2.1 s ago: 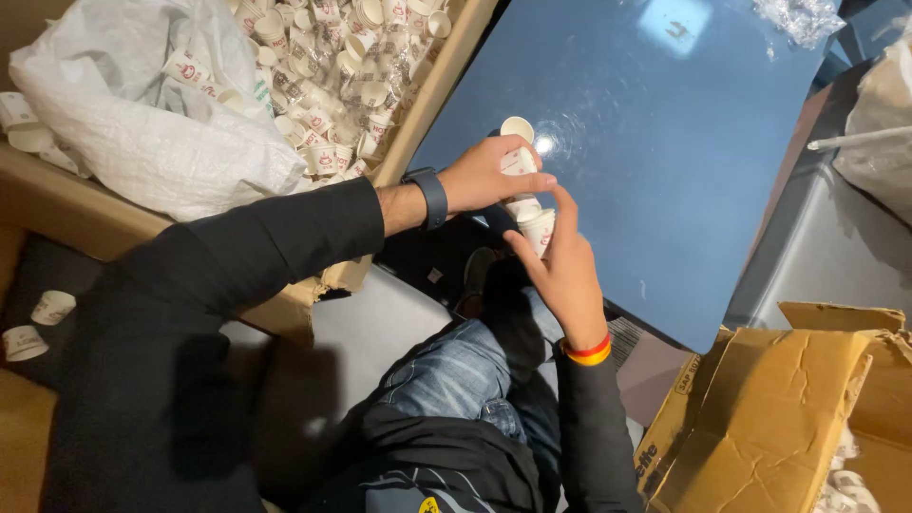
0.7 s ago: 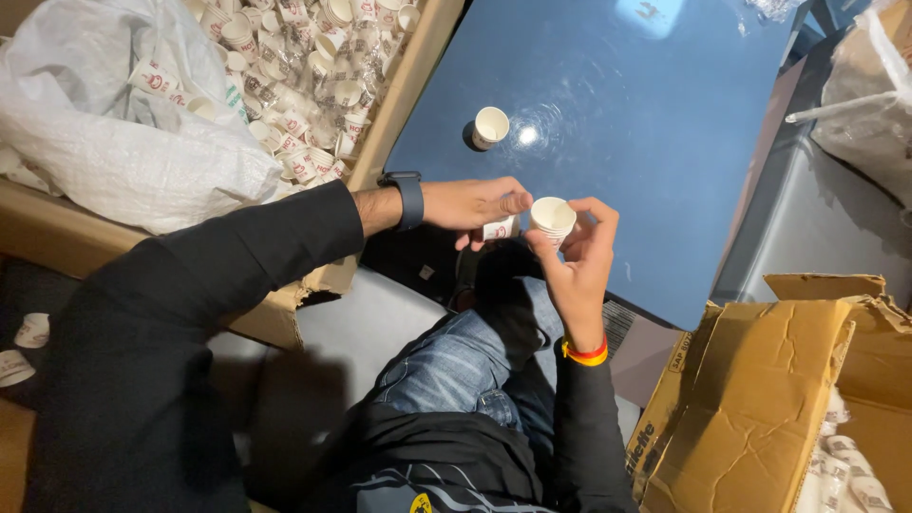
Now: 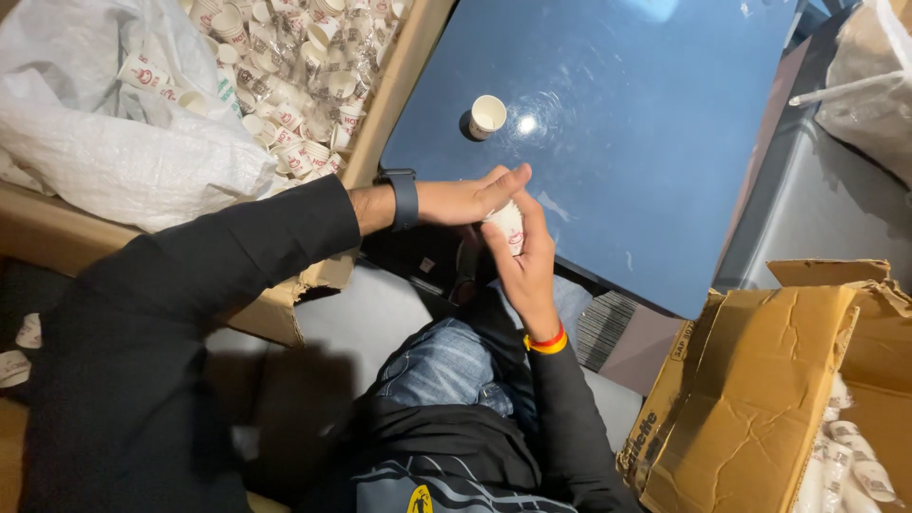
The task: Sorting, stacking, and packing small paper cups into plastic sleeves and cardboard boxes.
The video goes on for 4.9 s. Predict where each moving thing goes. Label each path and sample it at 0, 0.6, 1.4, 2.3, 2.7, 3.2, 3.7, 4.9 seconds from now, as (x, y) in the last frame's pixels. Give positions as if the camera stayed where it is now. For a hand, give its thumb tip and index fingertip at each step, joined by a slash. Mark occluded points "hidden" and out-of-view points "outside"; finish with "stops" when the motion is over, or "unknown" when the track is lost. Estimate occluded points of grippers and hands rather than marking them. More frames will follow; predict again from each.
short stack of paper cups: (486, 117) (486, 117) (486, 117) (486, 117) (486, 117) (486, 117) (486, 117) (497, 150)
nested white paper cups: (504, 227) (510, 194) (496, 204) (495, 200) (501, 201) (501, 204) (507, 211) hidden
left hand: (523, 177)/(512, 196) (523, 217)/(506, 216) (521, 223)/(532, 208) (517, 221)/(509, 186) (516, 220)/(528, 173) (510, 226)/(521, 178) (506, 244)/(531, 179) (497, 172)/(509, 131)
right hand: (488, 224)/(509, 188) (543, 210)/(537, 204) (567, 211)/(573, 201) (591, 200)/(597, 189) (525, 221)/(525, 203) (599, 192)/(602, 188) (515, 241)/(528, 216) (536, 199)/(552, 185)

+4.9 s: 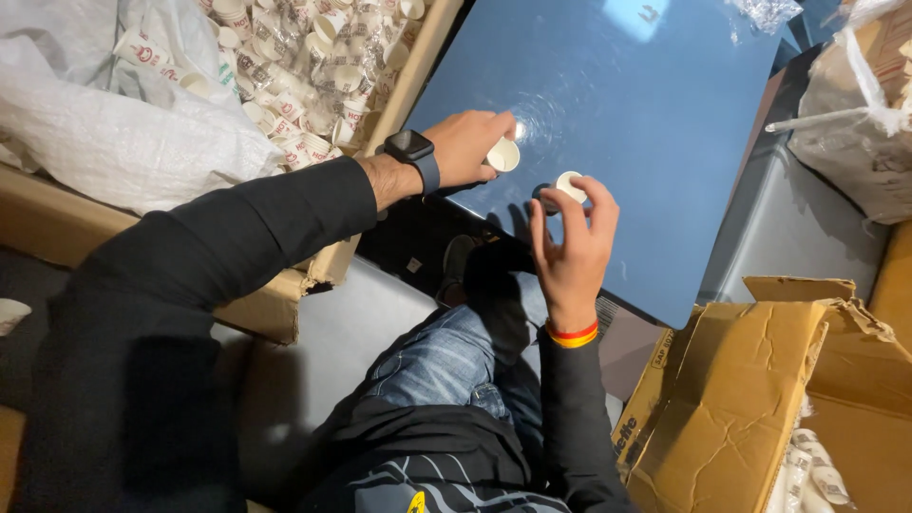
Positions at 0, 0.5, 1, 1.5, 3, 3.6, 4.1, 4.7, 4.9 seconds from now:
short stack of paper cups: (500, 152) (500, 204) (513, 197) (545, 183) hidden hidden hidden hidden hidden
left hand: (495, 174)/(509, 134) (492, 220)/(511, 195) (501, 219)/(525, 189) (544, 202)/(557, 192) unknown
right hand: (538, 203)/(556, 190) (546, 219)/(549, 207) (572, 204)/(580, 184) (546, 219)/(556, 196) (554, 196)/(581, 175) (547, 188)/(574, 161) (556, 188)/(585, 162) stops

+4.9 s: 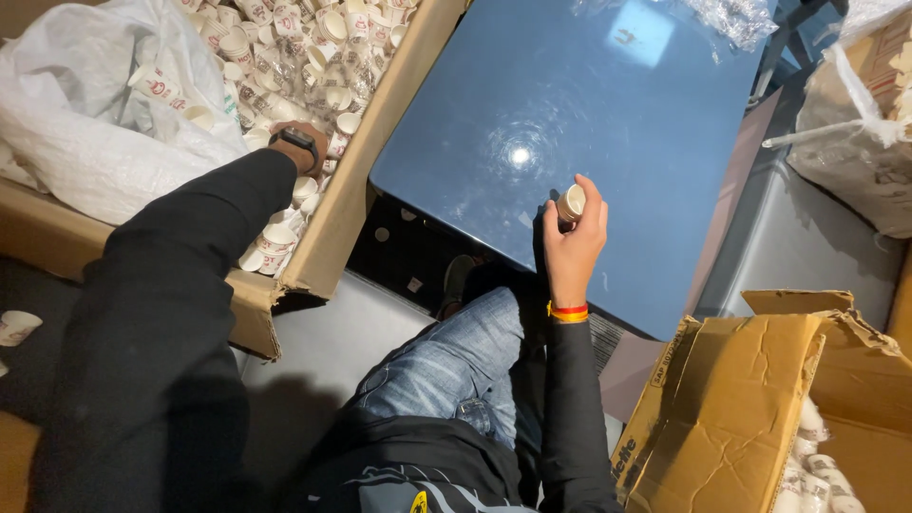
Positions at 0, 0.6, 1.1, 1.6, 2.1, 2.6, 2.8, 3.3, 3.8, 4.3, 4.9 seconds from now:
bunch of nested paper cups: hidden hidden (475, 189) (491, 223) (487, 205) (489, 203) (496, 201) (501, 227) (501, 208) (497, 232) (487, 201)
white printed paper cup: hidden hidden (528, 149) (552, 194) (624, 195) hidden hidden hidden hidden hidden hidden
left hand: (317, 182)/(308, 155) (276, 77)/(264, 56) (502, 147)/(522, 137) (524, 204)/(535, 197) (511, 182)/(515, 178) (511, 167)/(514, 172) (510, 158)/(521, 177) (512, 230)/(533, 198) (517, 191)/(532, 186) (515, 180)/(534, 195) (513, 176)/(525, 180)
right hand: (551, 202)/(578, 175) (555, 204)/(588, 176) (568, 222)/(614, 210) (561, 216)/(567, 205) (615, 207)/(624, 204) (485, 231)/(520, 192) (485, 228)/(514, 196) (486, 241)/(510, 197) (535, 236)/(560, 210) (481, 239)/(507, 203) (506, 227)/(517, 194)

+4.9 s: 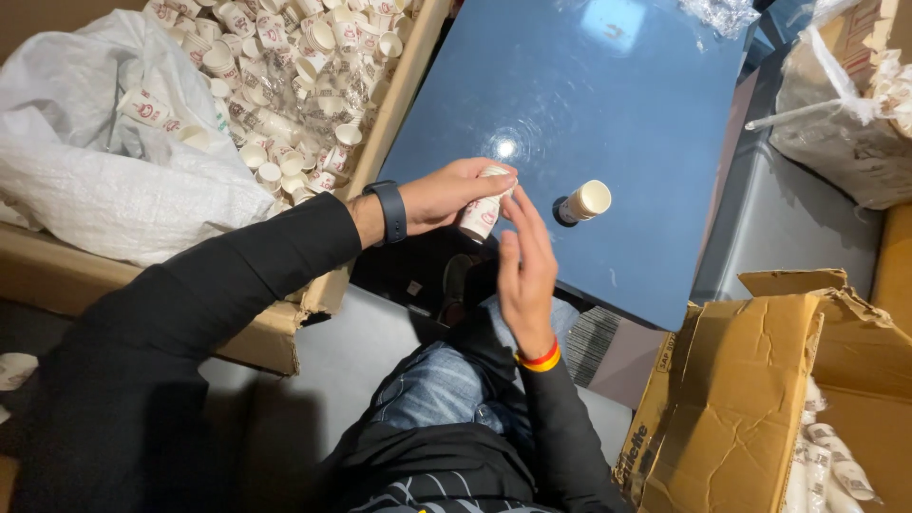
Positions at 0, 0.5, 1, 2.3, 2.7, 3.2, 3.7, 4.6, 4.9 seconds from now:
bunch of nested paper cups: (484, 204) (489, 225) (480, 220) (474, 232) (481, 235) (485, 227) (489, 210) (488, 205) (497, 205)
left hand: (510, 177)/(521, 179) (513, 225)/(532, 205) (512, 222)/(508, 232) (514, 214)/(523, 215) (505, 219)/(522, 201) (512, 224)/(519, 199) (515, 216)/(514, 208) (509, 207)/(508, 188) (514, 211)/(518, 196)
right hand: (507, 231)/(516, 197) (532, 233)/(531, 227) (611, 210)/(613, 205) (565, 222)/(571, 214) (622, 207)/(627, 195) (603, 207)/(627, 182) (566, 214)/(604, 180) (605, 206)/(609, 193) (551, 224)/(562, 204)

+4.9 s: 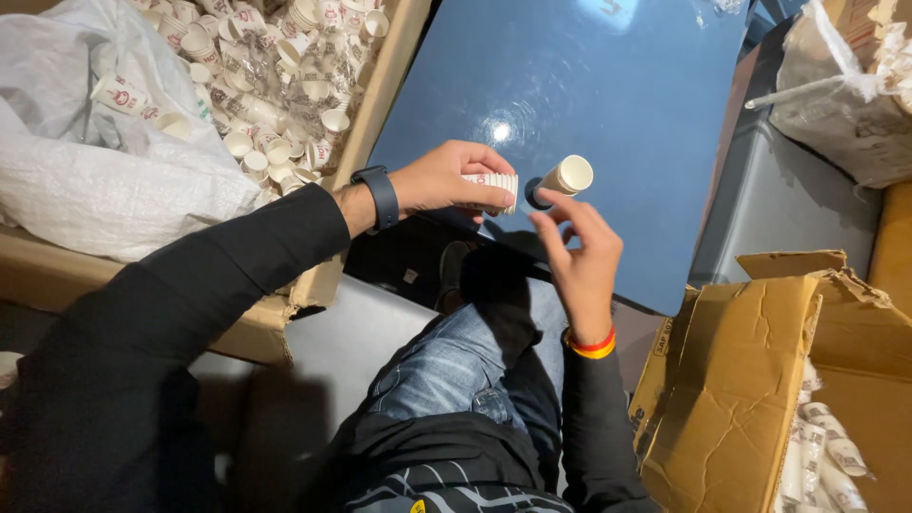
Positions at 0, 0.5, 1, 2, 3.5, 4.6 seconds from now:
right hand: (544, 210)/(555, 189) (523, 218)/(526, 207) (537, 207)/(542, 199) (537, 211)/(544, 199) (604, 191)/(610, 180) (507, 231)/(511, 215)

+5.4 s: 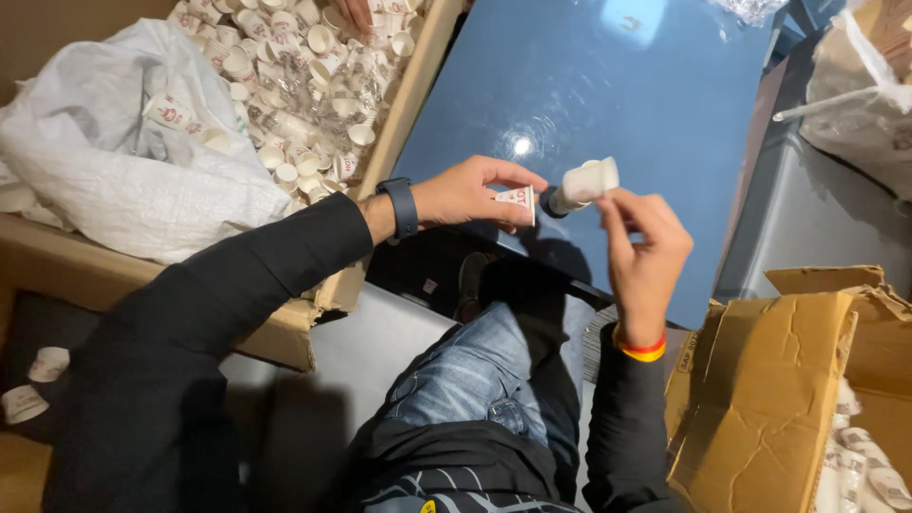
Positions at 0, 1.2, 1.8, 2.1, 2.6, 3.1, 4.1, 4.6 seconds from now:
handful of loose paper cups: hidden hidden hidden hidden hidden (440, 165) (467, 192) (466, 192)
white printed paper cup: hidden hidden hidden hidden hidden (479, 121) (639, 142) (631, 170)
left hand: (525, 215)/(546, 187) (292, 118)/(291, 86) (307, 181)/(293, 140) (281, 144)/(266, 130) (230, 97)/(225, 55) (451, 163)/(484, 125) (487, 187)/(501, 164) (486, 190)/(500, 172)
right hand: (594, 205)/(598, 196) (581, 176)/(592, 174) (585, 220)/(608, 199) (605, 239)/(625, 224) (579, 249)/(599, 235) (489, 221)/(534, 165) (630, 167)/(648, 147) (638, 202)/(620, 167)

